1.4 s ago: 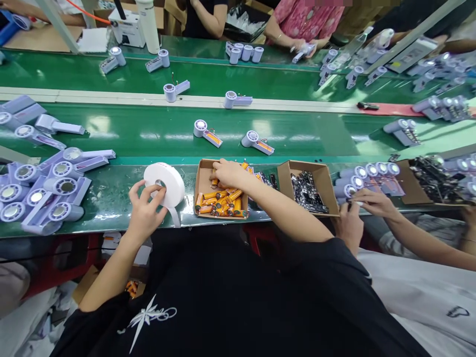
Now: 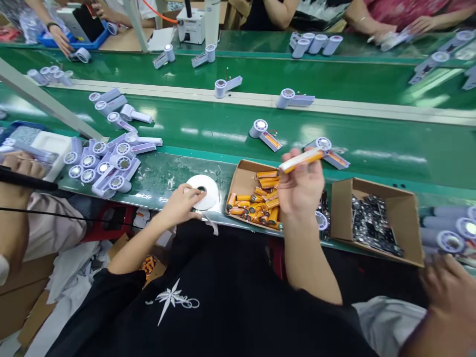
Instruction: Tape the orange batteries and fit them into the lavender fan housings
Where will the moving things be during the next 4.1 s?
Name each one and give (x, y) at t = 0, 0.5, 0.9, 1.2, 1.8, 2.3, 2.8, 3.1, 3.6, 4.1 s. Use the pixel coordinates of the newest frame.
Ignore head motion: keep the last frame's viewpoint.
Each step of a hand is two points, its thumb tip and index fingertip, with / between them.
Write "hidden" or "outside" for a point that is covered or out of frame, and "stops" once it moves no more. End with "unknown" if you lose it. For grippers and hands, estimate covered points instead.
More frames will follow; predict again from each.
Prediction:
white tape roll: (202, 192) (192, 189) (192, 189) (192, 189) (192, 189) (192, 189) (192, 189) (185, 185) (198, 184) (208, 185)
orange battery: (301, 160) (301, 207) (327, 222) (293, 135) (266, 126) (248, 139) (249, 142) (261, 143) stops
lavender fan housing: (141, 141) (139, 137) (159, 136) (235, 133) (237, 137) (241, 139) (243, 135) (255, 137) stops
orange battery: hidden hidden hidden hidden hidden hidden hidden hidden (237, 204) (254, 186)
left hand: (198, 214)/(207, 200) (140, 150)/(141, 151) (169, 142)/(171, 144) (232, 136)/(233, 139) (229, 139)/(232, 142) (239, 135)/(240, 136) (232, 146)/(234, 137) (180, 204)/(184, 197) (193, 197)/(201, 192) (195, 200)/(213, 191)
right hand: (290, 168)/(297, 157) (300, 211)/(310, 208) (321, 222)/(343, 211) (284, 146)/(297, 131) (257, 132)/(263, 124) (245, 144)/(244, 137) (251, 158)/(247, 150) (241, 216)/(238, 208) (230, 210)/(227, 204) (248, 186)/(248, 168)

